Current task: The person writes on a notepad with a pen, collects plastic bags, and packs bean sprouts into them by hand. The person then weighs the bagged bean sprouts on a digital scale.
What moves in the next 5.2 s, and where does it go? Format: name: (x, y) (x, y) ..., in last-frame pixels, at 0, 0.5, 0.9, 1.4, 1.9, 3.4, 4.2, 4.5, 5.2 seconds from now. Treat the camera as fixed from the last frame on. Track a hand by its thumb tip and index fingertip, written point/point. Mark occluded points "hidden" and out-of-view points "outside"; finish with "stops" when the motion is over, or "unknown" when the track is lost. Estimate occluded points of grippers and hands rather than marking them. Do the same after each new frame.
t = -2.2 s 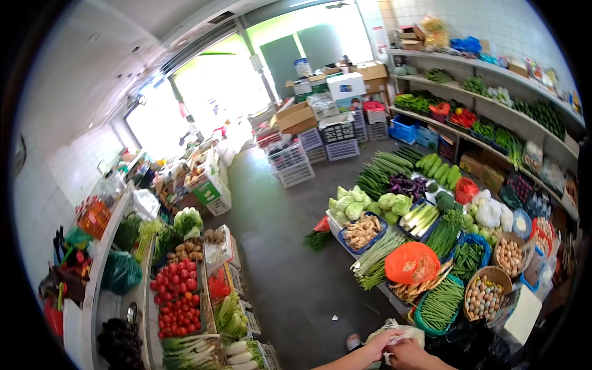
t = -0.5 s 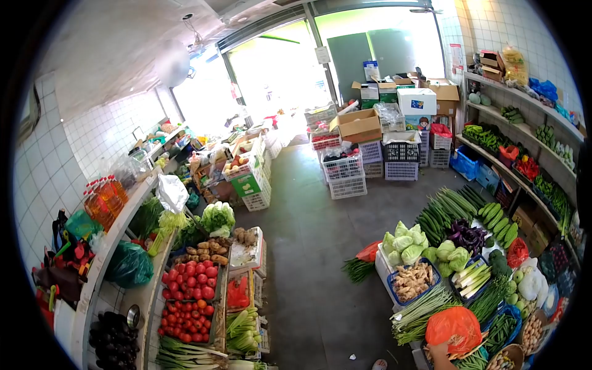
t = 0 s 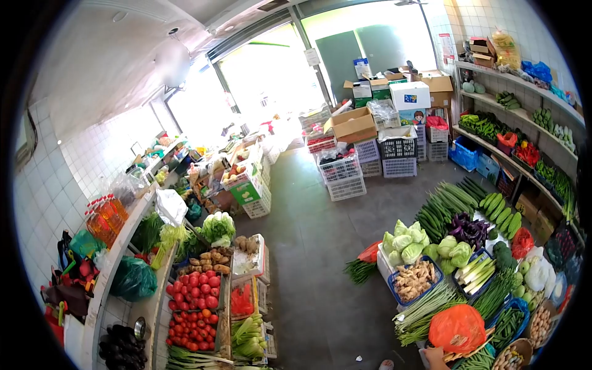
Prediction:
orange plastic bag: hidden hidden (463, 313) (456, 308) (390, 271) (342, 207) hidden hidden hidden
clear bag of bean sprouts: hidden hidden hidden outside (278, 332) (274, 231) (267, 171) (265, 148) (258, 125)

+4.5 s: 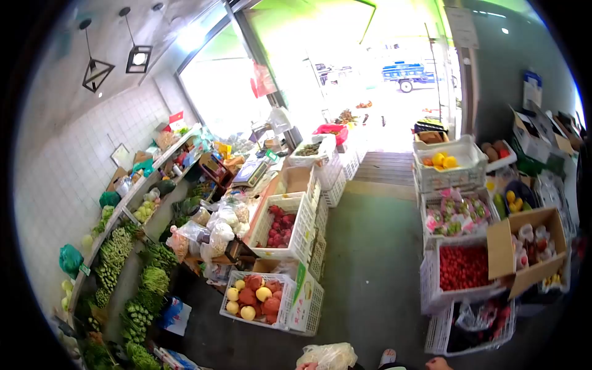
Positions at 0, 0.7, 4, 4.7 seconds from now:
clear bag of bean sprouts: (327, 357) (312, 191) hidden (307, 109)
left hand: (311, 364)/(311, 364) (309, 188)/(309, 193) unknown
right hand: (425, 364)/(427, 364) (388, 254)/(392, 258) unknown

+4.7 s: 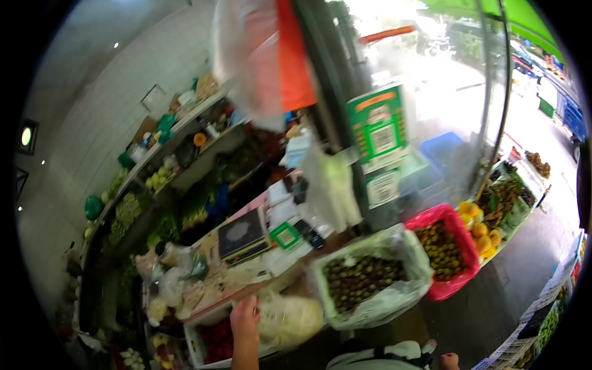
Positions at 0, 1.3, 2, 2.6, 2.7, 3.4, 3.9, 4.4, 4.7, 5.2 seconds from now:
clear bag of bean sprouts: (290, 319) (224, 217) (222, 224) (262, 339) (254, 363) outside outside hidden hidden hidden
left hand: (252, 297)/(255, 302) (211, 207)/(208, 207) (211, 221)/(212, 222) (242, 351)/(244, 349) outside outside outside unknown
right hand: (442, 354)/(444, 355) (390, 354)/(394, 354) (395, 339)/(397, 339) (260, 356)/(267, 353) outside/(271, 369) outside outside unknown

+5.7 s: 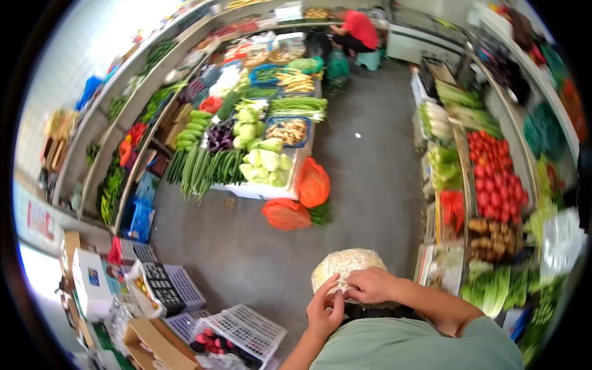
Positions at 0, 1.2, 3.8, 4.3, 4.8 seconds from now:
clear bag of bean sprouts: (346, 266) (321, 135) hidden hidden hidden
left hand: (342, 293)/(339, 285) (376, 203)/(380, 205) unknown
right hand: (347, 293)/(356, 290) (326, 132)/(330, 132) unknown

